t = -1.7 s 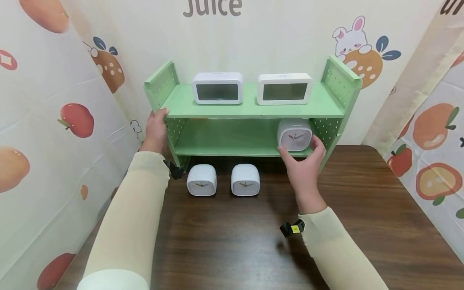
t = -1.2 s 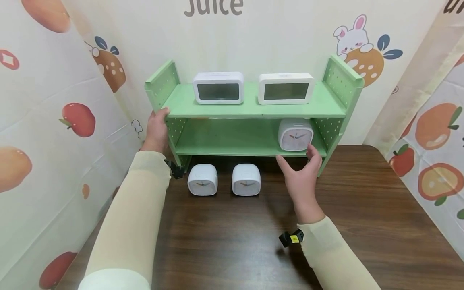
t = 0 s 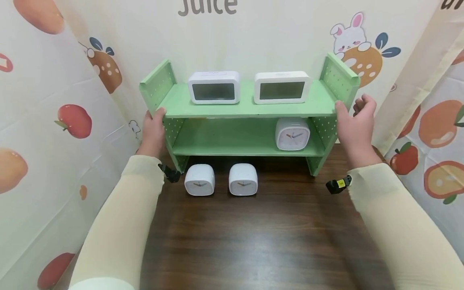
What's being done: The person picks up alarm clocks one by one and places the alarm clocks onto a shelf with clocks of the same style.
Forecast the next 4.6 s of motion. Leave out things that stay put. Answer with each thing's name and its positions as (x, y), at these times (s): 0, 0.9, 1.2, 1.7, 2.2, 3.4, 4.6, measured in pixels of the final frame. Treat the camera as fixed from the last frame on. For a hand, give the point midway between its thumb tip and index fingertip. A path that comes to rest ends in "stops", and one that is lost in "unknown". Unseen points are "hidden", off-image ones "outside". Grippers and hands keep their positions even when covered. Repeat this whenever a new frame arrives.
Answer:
white square analog alarm clock: (199, 180) (199, 180) (199, 180) (199, 180) (200, 178) (200, 176) (220, 145)
left hand: (159, 103) (168, 146) (180, 161) (195, 173) (197, 176) (198, 174) (219, 143)
right hand: (356, 95) (336, 95) stops

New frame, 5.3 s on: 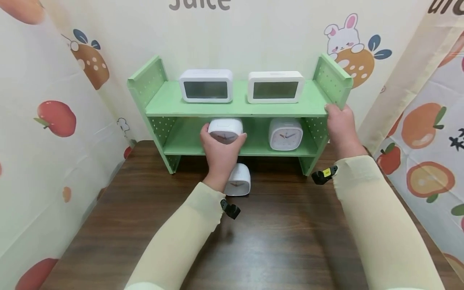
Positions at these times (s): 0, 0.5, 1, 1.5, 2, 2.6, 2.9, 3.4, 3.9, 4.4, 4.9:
white square analog alarm clock: (225, 133) (234, 132) (237, 132) stops
left hand: (226, 127) (234, 128) (238, 129) (239, 128) (236, 130) (225, 145) (224, 156) (232, 171) (237, 176) stops

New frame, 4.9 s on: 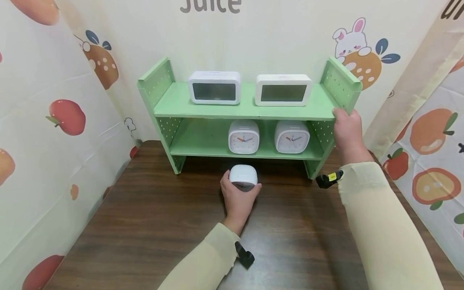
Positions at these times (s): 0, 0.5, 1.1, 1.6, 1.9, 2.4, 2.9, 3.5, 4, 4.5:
white square analog alarm clock: (244, 179) (242, 179) (234, 177) (223, 168) (218, 163) (203, 143) (198, 135) stops
left hand: (244, 178) (242, 178) (234, 175) (223, 167) (217, 161) (202, 140) (197, 129) (196, 128) (194, 128) (185, 128)

